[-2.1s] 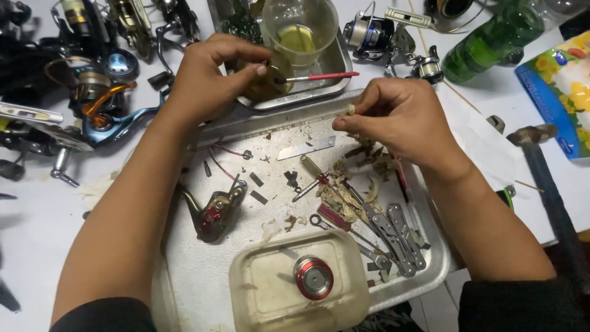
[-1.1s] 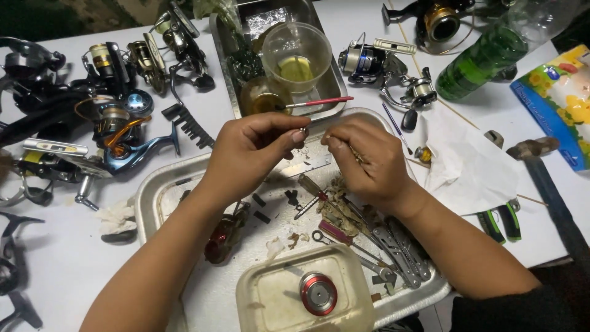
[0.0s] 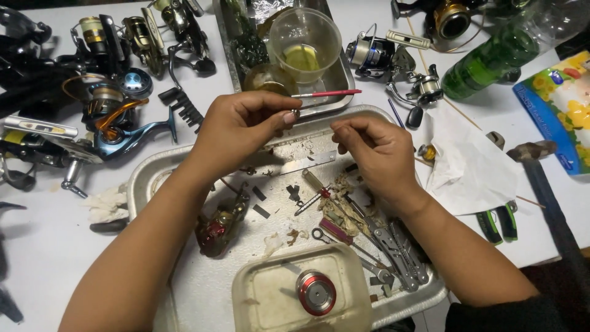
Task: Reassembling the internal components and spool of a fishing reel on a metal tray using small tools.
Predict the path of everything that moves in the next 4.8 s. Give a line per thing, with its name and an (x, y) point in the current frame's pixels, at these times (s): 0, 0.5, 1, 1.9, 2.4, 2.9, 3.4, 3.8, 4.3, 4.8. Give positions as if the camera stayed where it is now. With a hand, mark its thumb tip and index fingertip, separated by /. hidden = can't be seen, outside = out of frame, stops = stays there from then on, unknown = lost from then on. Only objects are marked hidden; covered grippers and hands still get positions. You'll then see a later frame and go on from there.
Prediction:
small metal line roller: (294, 113) (298, 116) (295, 114) (299, 115) (305, 123) (309, 129) (304, 128) (305, 131) (307, 133) (308, 136)
small stained tissue scrap: (330, 116) (325, 108) (319, 101) (314, 116) (312, 124) (313, 130) (307, 130) (308, 132) (310, 135) (312, 138)
left hand: (291, 120)/(295, 105) (297, 129)/(302, 113) (295, 125)/(301, 108) (301, 128)/(304, 110) (304, 132)/(308, 114) (301, 135)/(309, 124) (299, 132)/(307, 124) (293, 143)/(313, 141) (299, 142)/(316, 138) (306, 138)/(310, 132)
right hand: (338, 128)/(334, 125) (337, 129)/(328, 121) (329, 102)/(322, 92) (320, 123)/(318, 113) (314, 128)/(317, 118) (316, 127)/(314, 125) (311, 130)/(309, 127) (317, 143)/(311, 142) (315, 143)/(314, 143) (315, 136)/(317, 134)

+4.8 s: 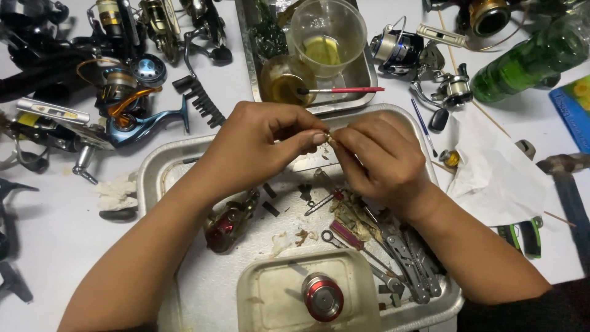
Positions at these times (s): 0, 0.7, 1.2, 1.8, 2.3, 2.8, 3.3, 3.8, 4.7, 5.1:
small metal line roller: (326, 136) hidden hidden (330, 131) (331, 133) (329, 133) (327, 130) (328, 136) (321, 125) (328, 134)
small stained tissue scrap: (330, 139) hidden hidden (369, 146) (366, 147) (335, 133) (332, 134) (334, 139) (339, 136) (334, 137)
left hand: (324, 139)/(328, 132) (327, 155)/(332, 140) (331, 151)/(337, 135) (332, 148)/(338, 116) (333, 142)/(335, 122) (332, 142)/(335, 125) (328, 137)/(328, 129) (326, 143)/(333, 127) (321, 133)/(324, 123) (326, 142)/(330, 127)

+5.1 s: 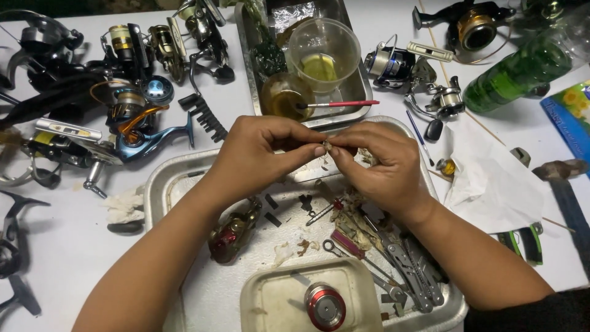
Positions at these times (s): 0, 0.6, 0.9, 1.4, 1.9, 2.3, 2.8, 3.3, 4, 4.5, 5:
small metal line roller: (324, 145) (326, 143) (325, 143) (328, 140) (330, 145) (329, 146) (333, 150) (330, 153) (332, 155) (331, 146) (340, 132)
small stained tissue scrap: (330, 148) (329, 144) hidden hidden hidden hidden hidden hidden hidden hidden (320, 132)
left hand: (323, 152)/(326, 138) (322, 148)/(324, 142) (320, 147)/(326, 139) (324, 147)/(327, 133) (327, 144)/(330, 143) (326, 144)/(324, 143) (327, 147)/(330, 154) (326, 150)/(327, 153) (327, 156)/(325, 156) (329, 152)/(336, 141) (314, 129)/(319, 128)
right hand: (329, 148)/(330, 140) (328, 146)/(330, 141) (326, 151)/(332, 143) (331, 146)/(334, 144) (328, 154)/(333, 148) (328, 152)/(332, 149) (329, 155)/(335, 143) (326, 154)/(331, 146) (325, 156)/(333, 147) (325, 150)/(337, 142) (344, 139)/(343, 129)

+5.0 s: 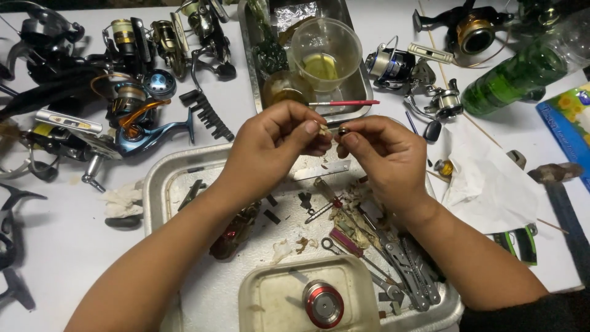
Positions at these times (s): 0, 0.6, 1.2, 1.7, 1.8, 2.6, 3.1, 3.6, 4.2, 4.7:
small metal line roller: (342, 131) (341, 125) (334, 133) (335, 129) (336, 130) (333, 139) (333, 135) (336, 132) stops
small stained tissue scrap: (323, 130) hidden hidden (301, 133) (301, 130) (305, 109) (294, 120) hidden hidden hidden
left hand: (318, 126)/(322, 126) (313, 129)/(318, 122) (282, 103)/(295, 126) (296, 130)/(311, 117) (287, 129)/(304, 131) (303, 114)/(301, 102) (299, 123)/(310, 99) (283, 120)/(309, 97) (289, 105)/(301, 84) (294, 110)/(301, 85)
right hand: (346, 138)/(345, 128) (347, 132)/(339, 124) (341, 135)/(335, 127) (343, 133)/(338, 125) (342, 135)/(338, 126) (332, 145)/(338, 136) (333, 146)/(334, 128) (341, 136)/(337, 123) stops

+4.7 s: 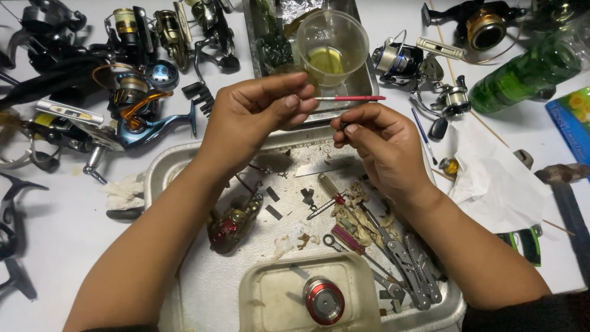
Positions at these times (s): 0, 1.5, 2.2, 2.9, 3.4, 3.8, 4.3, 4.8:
small metal line roller: (344, 126) (353, 114) (351, 111) (333, 122) hidden hidden hidden (428, 170)
left hand: (299, 105)/(306, 78) (276, 85)/(287, 86) (311, 115)/(314, 106) (313, 130)/(321, 127) (318, 148)/(316, 141) (339, 160)/(340, 157) (343, 165)/(343, 171) (358, 183)/(372, 172)
right hand: (349, 129)/(344, 118) (360, 117)/(347, 103) (357, 117)/(346, 106) (343, 125)/(335, 118) (370, 161)/(357, 156) (400, 168)/(393, 162) (429, 168)/(431, 156) (431, 177)/(441, 170)

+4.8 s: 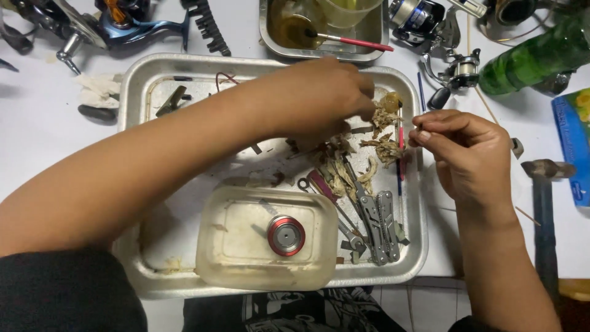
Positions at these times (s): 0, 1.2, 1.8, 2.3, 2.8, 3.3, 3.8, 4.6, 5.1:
small metal line roller: (417, 128) (302, 111) (282, 93) (270, 90) (258, 96) (253, 94) (251, 93) (255, 97) (254, 98)
left hand: (344, 130)/(360, 121) (176, 85)/(179, 67) (234, 96)/(245, 75) (238, 96)/(244, 79) (242, 94)/(244, 82) (243, 95)/(242, 84) (243, 97)/(242, 85) (243, 98)/(239, 87) (243, 100)/(238, 92)
right hand: (418, 137)/(429, 130) (306, 124)/(303, 105) (285, 104)/(278, 83) (276, 103)/(274, 87) (262, 103)/(265, 92) (256, 101)/(260, 90) (254, 100)/(259, 92) (257, 103)/(263, 94) (254, 106)/(262, 98)

